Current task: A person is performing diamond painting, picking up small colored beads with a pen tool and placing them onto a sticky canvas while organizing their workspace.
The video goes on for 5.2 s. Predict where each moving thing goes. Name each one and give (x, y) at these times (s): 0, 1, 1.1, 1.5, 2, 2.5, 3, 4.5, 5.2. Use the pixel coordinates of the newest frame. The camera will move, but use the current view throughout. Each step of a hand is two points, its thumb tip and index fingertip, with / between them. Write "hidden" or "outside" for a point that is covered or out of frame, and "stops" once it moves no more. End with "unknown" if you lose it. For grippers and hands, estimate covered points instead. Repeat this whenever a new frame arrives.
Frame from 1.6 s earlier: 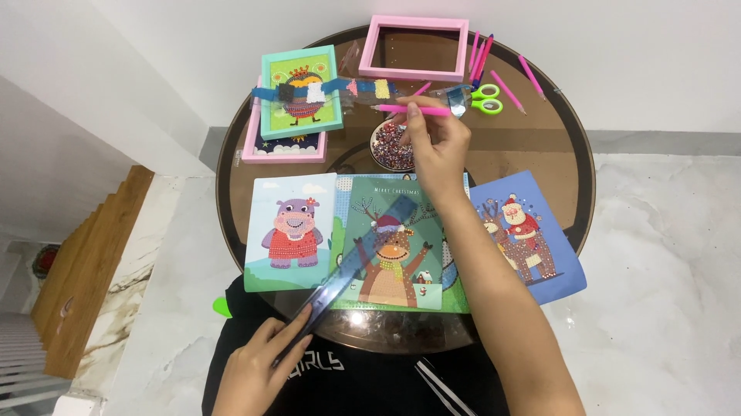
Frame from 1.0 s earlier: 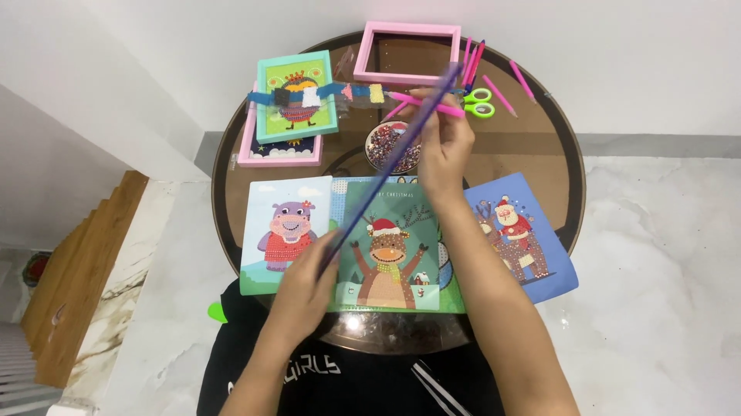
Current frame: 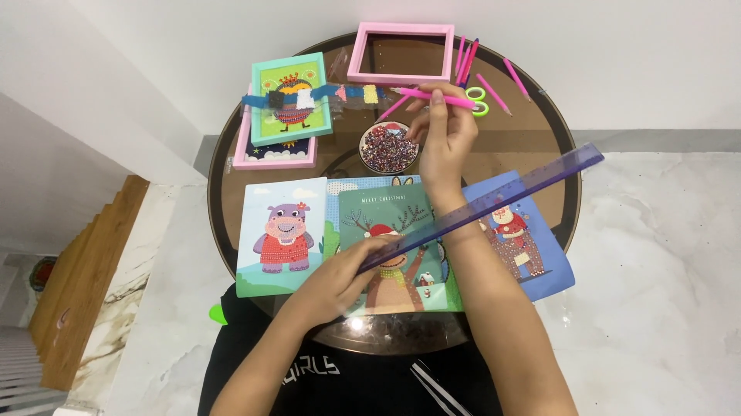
translucent purple ruler: (482, 207) (243, 217) (248, 207) (271, 171) (284, 158) (263, 164) stops
pink diamond painting pen: (435, 97) (431, 97) (428, 98) (430, 95) (431, 92) outside (620, 287) (560, 275) (495, 235)
blue Santa and reindeer card: (514, 237) (514, 237) (514, 237) (514, 237) (514, 237) (514, 237) (514, 237) (438, 231) (340, 224)
green Merry Christmas reindeer card: (391, 250) (372, 241) stops
left hand: (372, 271)/(390, 250) (222, 273)/(210, 246) (222, 261)/(213, 235) (226, 205)/(225, 181) (238, 180)/(239, 162) (364, 327)/(363, 301) (368, 328)/(360, 275) (331, 316)/(337, 272) (308, 273)/(317, 278)
right hand: (441, 92)/(423, 87) (434, 95)/(418, 91) (434, 95)/(419, 92) (437, 92)/(423, 87) (438, 88)/(423, 83) outside/(728, 190) (576, 282)/(606, 284) (511, 280)/(549, 290) (477, 245)/(477, 240)

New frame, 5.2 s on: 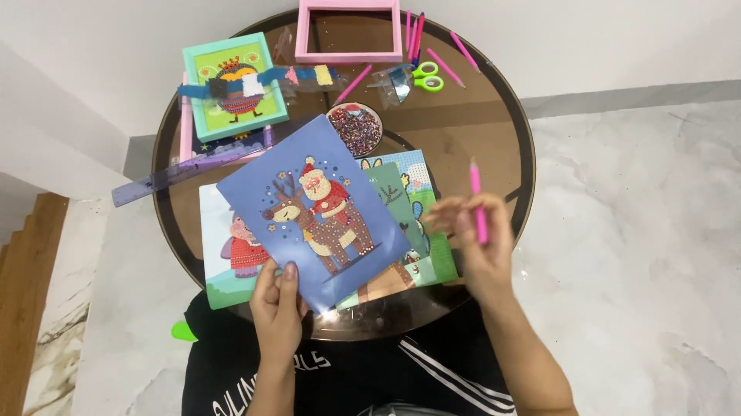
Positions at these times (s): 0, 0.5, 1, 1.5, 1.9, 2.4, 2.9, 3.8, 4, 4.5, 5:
pink diamond painting pen: (478, 203) (408, 55) (397, 64) (392, 70) (385, 77) (380, 83) (384, 79) (373, 87) (373, 89) (379, 82) (370, 90)
blue Santa and reindeer card: (314, 214) (303, 232) (316, 240) (317, 243) (319, 250) (319, 249) (322, 249) (328, 248) (327, 249) (327, 249) (316, 249)
left hand: (291, 268)/(301, 272) (275, 269)/(265, 246) (292, 270)/(264, 250) (291, 276)/(260, 253) (290, 283)/(258, 257) (289, 280)/(258, 255) (292, 283)/(262, 256) (296, 279)/(271, 256) (296, 278)/(270, 256) (297, 279)/(271, 255) (286, 290)/(257, 257)
right hand: (462, 215)/(461, 210) (414, 44)/(396, 54) (381, 72)/(385, 66) (378, 75)/(380, 75) (368, 89)/(370, 89) (365, 96)/(370, 98) (368, 89)/(371, 89) (362, 97)/(363, 96) (361, 98)/(365, 101) (365, 92)/(366, 92) (357, 98)/(356, 94)

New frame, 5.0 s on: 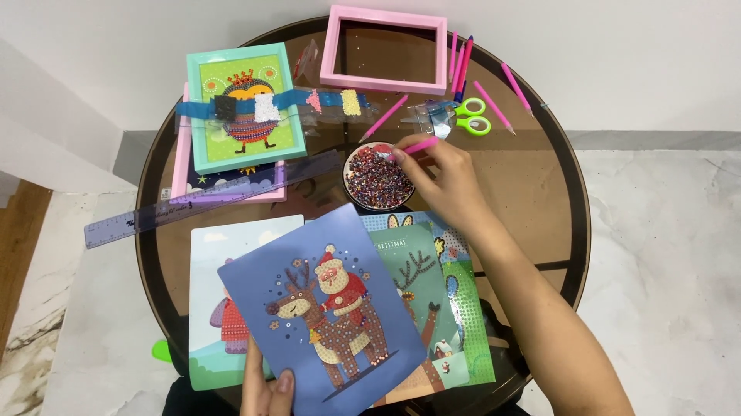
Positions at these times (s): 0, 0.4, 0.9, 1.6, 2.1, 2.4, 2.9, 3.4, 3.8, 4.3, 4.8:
pink diamond painting pen: (413, 149) (407, 154) (402, 156) (401, 156) (399, 158) (401, 157) (402, 158) (401, 158) (400, 159) (399, 159) (420, 147)
blue Santa and reindeer card: (323, 312) (313, 312) (313, 311) stops
right hand: (396, 158)/(395, 152) (393, 161)/(386, 155) (389, 162)/(378, 151) (388, 161)/(377, 146) (386, 165)/(382, 159) (390, 163)/(384, 162) (390, 166)/(384, 161) (389, 165)/(384, 160) (389, 166)/(382, 161) (388, 168)/(382, 161) (405, 151)/(400, 150)

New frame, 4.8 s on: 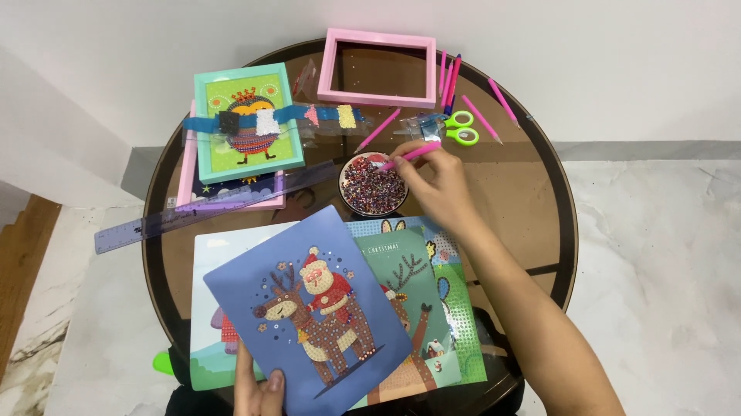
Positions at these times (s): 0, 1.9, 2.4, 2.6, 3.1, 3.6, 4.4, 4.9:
pink diamond painting pen: (410, 156) (344, 293) (345, 295) (345, 299) (428, 282) outside outside outside
blue Santa and reindeer card: (308, 312) hidden hidden hidden (352, 323) (348, 340) (383, 355) (386, 361)
right hand: (397, 160)/(392, 159) (328, 295)/(313, 291) (329, 297)/(311, 293) (330, 299)/(310, 294) (434, 288)/(401, 277) (518, 409)/(529, 401) outside outside

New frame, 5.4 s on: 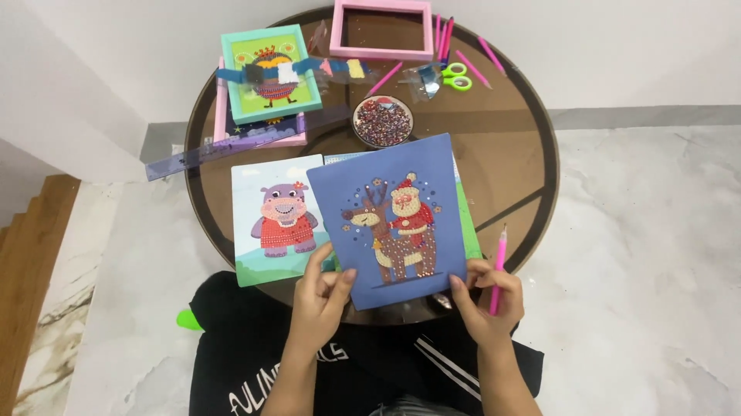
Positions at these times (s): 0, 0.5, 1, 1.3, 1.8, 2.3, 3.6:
pink diamond painting pen: (498, 270) (489, 266) (497, 267) (510, 261) (558, 256) (532, 263) (441, 71)
blue Santa and reindeer card: (391, 222) (392, 224) (397, 224) (419, 219) (481, 210) (444, 231) (332, 217)
left hand: (352, 274)/(341, 240) (353, 275)/(341, 240) (355, 279)/(341, 241) (367, 288)/(355, 244) (286, 301)/(287, 280) (323, 317)/(322, 295) (298, 241)/(267, 213)
right hand: (455, 278)/(481, 285) (452, 276)/(473, 279) (466, 275)/(483, 283) (480, 268)/(499, 279) (532, 259)/(549, 270) (508, 275)/(527, 285) (423, 79)/(423, 73)

